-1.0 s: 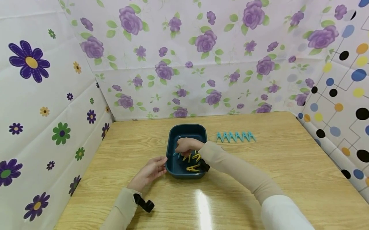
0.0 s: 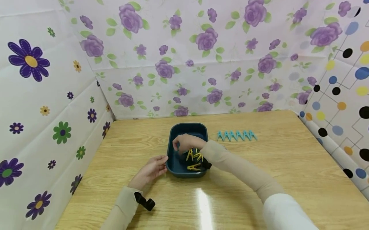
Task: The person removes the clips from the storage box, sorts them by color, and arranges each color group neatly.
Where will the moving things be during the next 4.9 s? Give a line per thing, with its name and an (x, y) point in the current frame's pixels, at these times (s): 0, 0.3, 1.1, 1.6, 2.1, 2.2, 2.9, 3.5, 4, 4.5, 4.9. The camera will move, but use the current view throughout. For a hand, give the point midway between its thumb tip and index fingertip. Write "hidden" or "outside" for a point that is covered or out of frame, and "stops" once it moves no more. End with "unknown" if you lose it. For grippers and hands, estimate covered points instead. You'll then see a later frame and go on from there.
blue clothespin: (178, 148) (182, 147) (202, 139) (203, 140) (210, 133) (212, 133) (226, 130) (238, 130) (248, 130) (259, 132) (261, 133)
right hand: (178, 151) (182, 145) (200, 138) (202, 138) (210, 132) (212, 131) (226, 131) (237, 131) (245, 131) (255, 133) (259, 135)

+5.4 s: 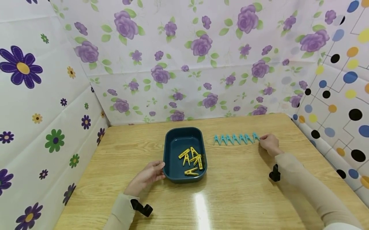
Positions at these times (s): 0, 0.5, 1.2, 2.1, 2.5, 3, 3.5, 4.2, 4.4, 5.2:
yellow clothespin: (191, 172) (191, 172) (191, 172) (191, 172) (191, 172) (190, 172) (188, 168) (193, 154) (199, 144) (217, 143)
right hand: (256, 139) (256, 139) (234, 129) (201, 150) (191, 162) (191, 171) (188, 168) (190, 154) (197, 147) (215, 148)

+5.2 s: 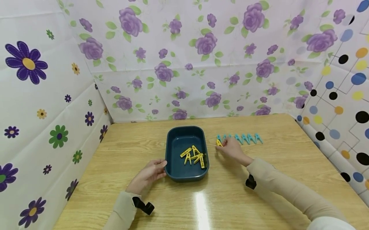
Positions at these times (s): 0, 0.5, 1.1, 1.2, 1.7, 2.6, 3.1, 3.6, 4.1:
yellow clothespin: (219, 143) (219, 149) (218, 154) stops
right hand: (217, 147) (217, 153) (217, 148) (217, 145) (207, 141) (197, 157) (199, 161) (197, 165) (196, 155)

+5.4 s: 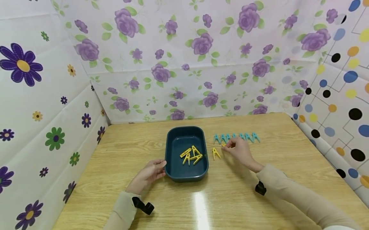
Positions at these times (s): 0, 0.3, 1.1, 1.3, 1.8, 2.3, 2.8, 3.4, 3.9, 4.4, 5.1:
yellow clothespin: (224, 146) (223, 148) (222, 152) stops
yellow clothespin: (197, 158) (197, 158) (197, 158) (197, 158) (197, 158) (197, 158) (197, 158) (197, 158) (193, 157) (197, 147) (206, 144)
right hand: (221, 148) (220, 152) (220, 158) (219, 157) (218, 155) (216, 160) (200, 168) (192, 159) (189, 158) (199, 150) (207, 148)

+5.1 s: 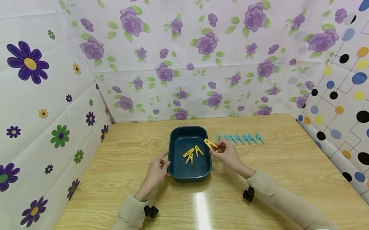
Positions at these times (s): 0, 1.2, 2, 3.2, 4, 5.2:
yellow clothespin: (210, 144) (227, 145) (233, 152) (231, 153) hidden hidden
right hand: (210, 148) (225, 150) (231, 158) (232, 157) (219, 146) (201, 143)

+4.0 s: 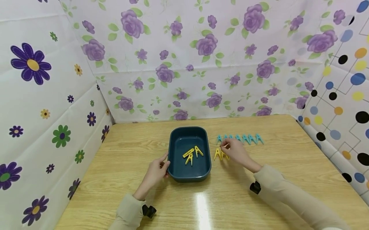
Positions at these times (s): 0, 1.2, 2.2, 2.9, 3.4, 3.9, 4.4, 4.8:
yellow clothespin: (189, 153) (189, 153) (189, 153) (188, 152) (191, 148) (200, 147) (215, 146) (226, 143)
right hand: (218, 146) (201, 143) (190, 147) (189, 152) (193, 149) (203, 149) (217, 148) (227, 146)

